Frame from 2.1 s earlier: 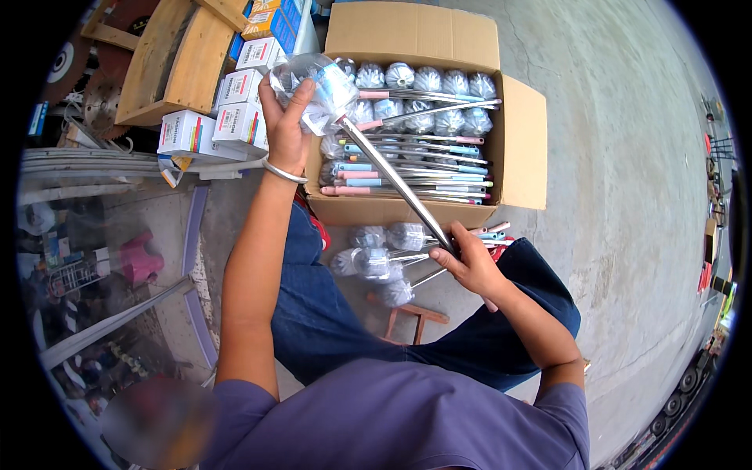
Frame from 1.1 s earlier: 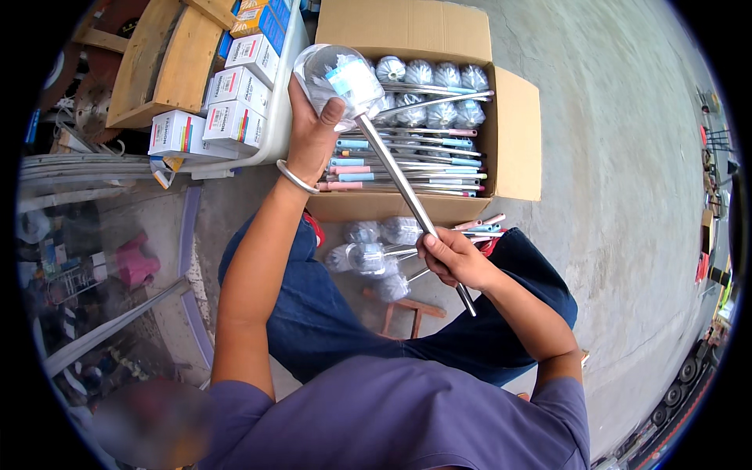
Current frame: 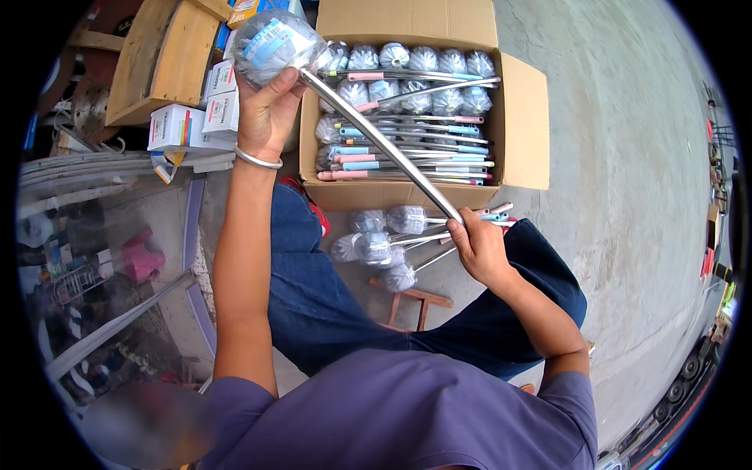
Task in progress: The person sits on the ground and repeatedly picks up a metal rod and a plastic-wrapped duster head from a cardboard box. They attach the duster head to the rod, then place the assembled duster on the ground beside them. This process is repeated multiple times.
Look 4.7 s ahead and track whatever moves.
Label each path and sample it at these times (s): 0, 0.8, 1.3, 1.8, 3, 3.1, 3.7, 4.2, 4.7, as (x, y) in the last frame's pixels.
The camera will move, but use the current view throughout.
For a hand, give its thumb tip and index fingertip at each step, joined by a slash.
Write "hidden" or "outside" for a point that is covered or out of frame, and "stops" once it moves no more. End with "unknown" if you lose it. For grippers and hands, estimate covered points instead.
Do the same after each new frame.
plastic-wrapped white duster head: (275, 47) (277, 52) (281, 28) (280, 30) (223, 53) (223, 52) (226, 58) (233, 49) (304, 105)
metal rod: (399, 159) (398, 162) (406, 171) (365, 165) (366, 153) (368, 154) (372, 149) (372, 154) (412, 168)
pink plastic handle grip: hidden hidden hidden hidden (445, 222) (446, 223) (449, 219) (460, 232) (462, 221)
left hand: (288, 72)/(266, 38) (292, 74)/(274, 42) (336, 75)/(359, 72) (317, 80)/(326, 98) (273, 66)/(281, 80) (275, 65)/(283, 80) (274, 64)/(282, 80) (296, 61)/(290, 94) (386, 138)/(388, 152)
right hand: (445, 225)/(456, 233) (447, 228)/(455, 241) (446, 198)/(451, 237) (433, 249)/(438, 243) (428, 225)/(430, 220) (428, 225)/(431, 220) (431, 223)/(433, 212) (440, 220)/(435, 220) (439, 208)/(447, 202)

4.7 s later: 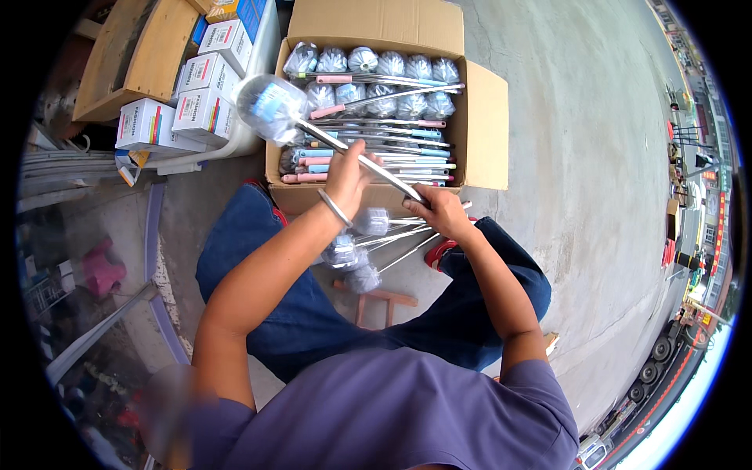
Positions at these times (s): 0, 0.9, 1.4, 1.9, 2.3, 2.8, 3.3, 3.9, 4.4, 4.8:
plastic-wrapped white duster head: (271, 107) (302, 221) stops
metal rod: (378, 170) (365, 209) stops
pink plastic handle grip: (427, 222) (429, 204) (439, 203) stops
metal rod with blue grip: hidden hidden (455, 163) (446, 174) (441, 153) (419, 164) (410, 173) (387, 194) (391, 200) (394, 187)
plastic-wrapped white duster head: (320, 96) (320, 96) (320, 96) (320, 98) (305, 99) (286, 79) (281, 75) (289, 69) (304, 61) (334, 40)
left hand: (358, 140)/(361, 155) (429, 224)/(423, 226) (319, 127)/(310, 127) (305, 95)/(284, 88) (280, 84)/(290, 95) (254, 72)/(279, 67) (254, 71)/(277, 64) (279, 72)/(260, 59) (291, 68)/(281, 49) (341, 87)/(337, 64)
right hand: (408, 208)/(414, 203) (402, 167)/(404, 166) (456, 165)/(454, 157) (428, 174)/(427, 163) (430, 164)/(444, 136) (438, 189)/(438, 173) (424, 191)/(426, 177) (400, 201)/(401, 209) (404, 210)/(397, 228) (407, 198)/(391, 214)

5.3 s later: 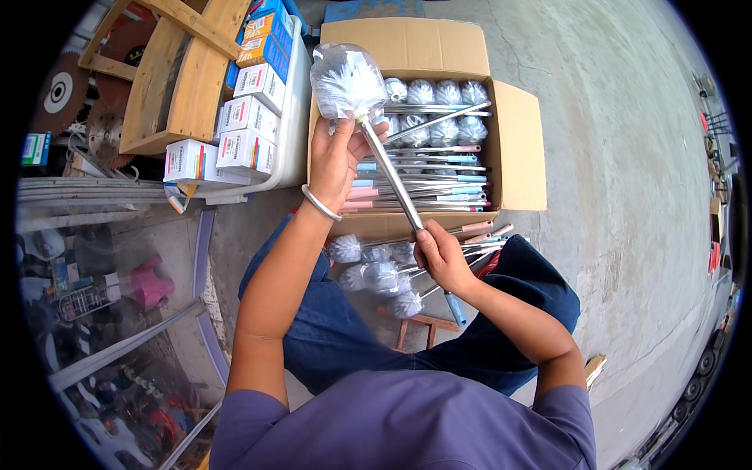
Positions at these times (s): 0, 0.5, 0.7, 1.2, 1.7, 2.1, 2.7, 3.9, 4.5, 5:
metal rod with blue grip: (415, 220) (415, 220) (418, 224) (427, 225) (416, 219) (413, 226) (418, 212) (398, 215) (399, 224) (404, 238)
plastic-wrapped white duster head: (348, 82) (345, 79) (335, 77) (363, 81) (335, 84) (352, 79) (323, 81) (286, 73) (311, 73) (322, 80)
left hand: (348, 115)/(349, 98) (347, 115)/(372, 110) (339, 112)/(365, 109) (362, 119)/(386, 115) (344, 114)/(386, 117) (346, 113)/(380, 117) (333, 104)/(347, 113) (295, 104)/(323, 106) (321, 112)/(352, 119) (331, 116)/(363, 125)
right hand: (420, 231)/(415, 241) (423, 233)/(419, 244) (440, 225)/(426, 261) (437, 220)/(429, 246) (428, 223)/(428, 256) (423, 226)/(421, 261) (423, 225)/(432, 242) (417, 243)/(424, 257) (425, 245)/(433, 283) (424, 248)/(430, 291)

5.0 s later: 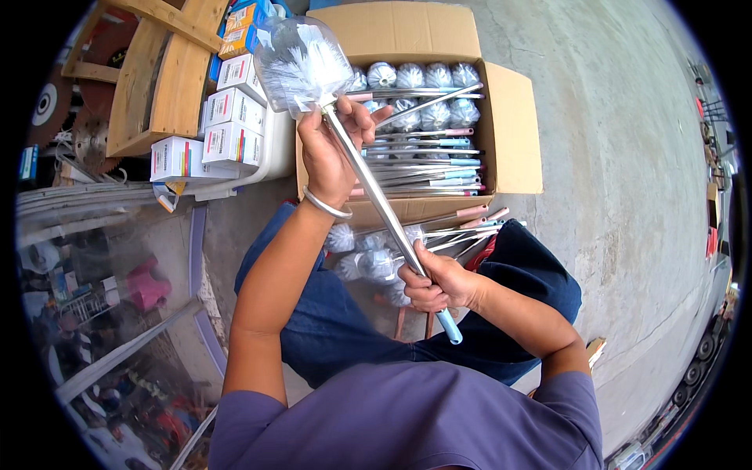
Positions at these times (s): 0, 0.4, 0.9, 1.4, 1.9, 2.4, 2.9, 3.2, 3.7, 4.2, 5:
metal rod with blue grip: (395, 226) (402, 221) (406, 203) (460, 198) (453, 189) (444, 192) (415, 208) (415, 204) (410, 229) (405, 231) (379, 203)
plastic-wrapped white duster head: (302, 66) (310, 67) (275, 96) (325, 128) (321, 125) (306, 122) (285, 107) (295, 107) (303, 107) (315, 112) (245, 105)
left hand: (312, 102)/(347, 110) (325, 101)/(361, 107) (326, 102)/(344, 108) (329, 147)/(316, 130) (329, 152)/(333, 116) (304, 114)/(301, 110) (254, 99)/(268, 86) (267, 96)/(282, 84) (281, 99)/(281, 86) (300, 101)/(294, 94) (229, 98)/(223, 95)
right hand: (417, 236)/(425, 280) (425, 222)/(428, 266) (431, 216)/(434, 261) (459, 183)/(456, 214) (445, 196)/(452, 218) (440, 200)/(436, 194) (436, 238)/(434, 220) (435, 232)/(433, 216) (434, 230)/(432, 270) (417, 235)/(427, 260) (428, 236)/(442, 248)

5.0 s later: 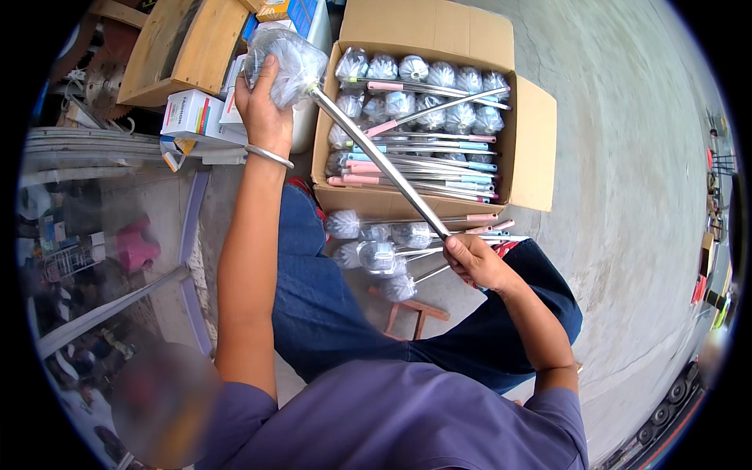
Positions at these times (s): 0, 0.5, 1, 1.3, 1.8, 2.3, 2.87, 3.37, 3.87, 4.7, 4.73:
metal rod with blue grip: (409, 193) (397, 199) (406, 174) (397, 168) (403, 179) (429, 196) (436, 217) (444, 198) (445, 200) (452, 235) (450, 238)
plastic-wrapped white duster head: (286, 66) (287, 64) (279, 56) (264, 61) (278, 59) (338, 57) (369, 70) (371, 68) (369, 77) (356, 217) (355, 222)
left hand: (269, 56)/(261, 53) (272, 56)/(269, 50) (274, 56)/(279, 48) (258, 59)/(261, 50) (278, 61)/(277, 53) (338, 67)/(338, 50) (364, 76)/(369, 54) (359, 60)/(367, 49) (331, 50)/(360, 50) (367, 98)/(359, 77) (363, 91)/(356, 73)
right hand: (447, 235)/(458, 249) (439, 249)/(449, 278) (445, 241)/(452, 224) (457, 240)/(454, 216) (454, 235)/(457, 248) (444, 228)/(448, 240) (457, 229)/(456, 272) (453, 216)/(455, 236) (448, 217)/(453, 223) (461, 235)/(472, 231) (459, 240)/(469, 235)

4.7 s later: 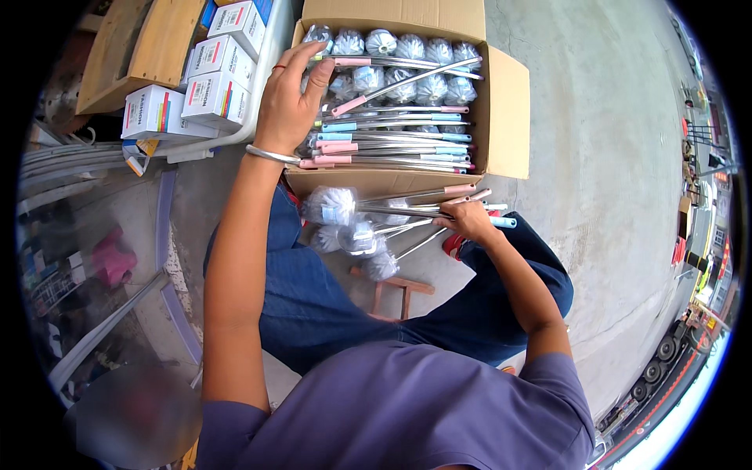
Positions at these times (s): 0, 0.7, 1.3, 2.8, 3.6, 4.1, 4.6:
plastic-wrapped white duster head: (330, 206) (358, 205) stops
metal rod with pink grip and magenta tip: (388, 164) (383, 160) (524, 151) (560, 170) (452, 202) (433, 197) (441, 197)
plastic-wrapped white duster head: (368, 80) (368, 80) (361, 81) (316, 76) (316, 67) (331, 61) (346, 42)
metal rod with pink grip: (404, 81) (404, 81) (411, 82) (421, 90) stops
left hand: (334, 68)/(324, 50) (314, 57)/(311, 56) (372, 88)/(337, 84) (285, 58)/(309, 56) (306, 54)/(286, 51) (317, 53)/(295, 39) (370, 77)/(309, 17)
right hand: (439, 215)/(448, 209) (419, 154)/(422, 145) (473, 194)/(474, 190) (499, 166)/(494, 161) (416, 200)/(420, 182) (420, 193)/(421, 197) (434, 180)/(413, 197)

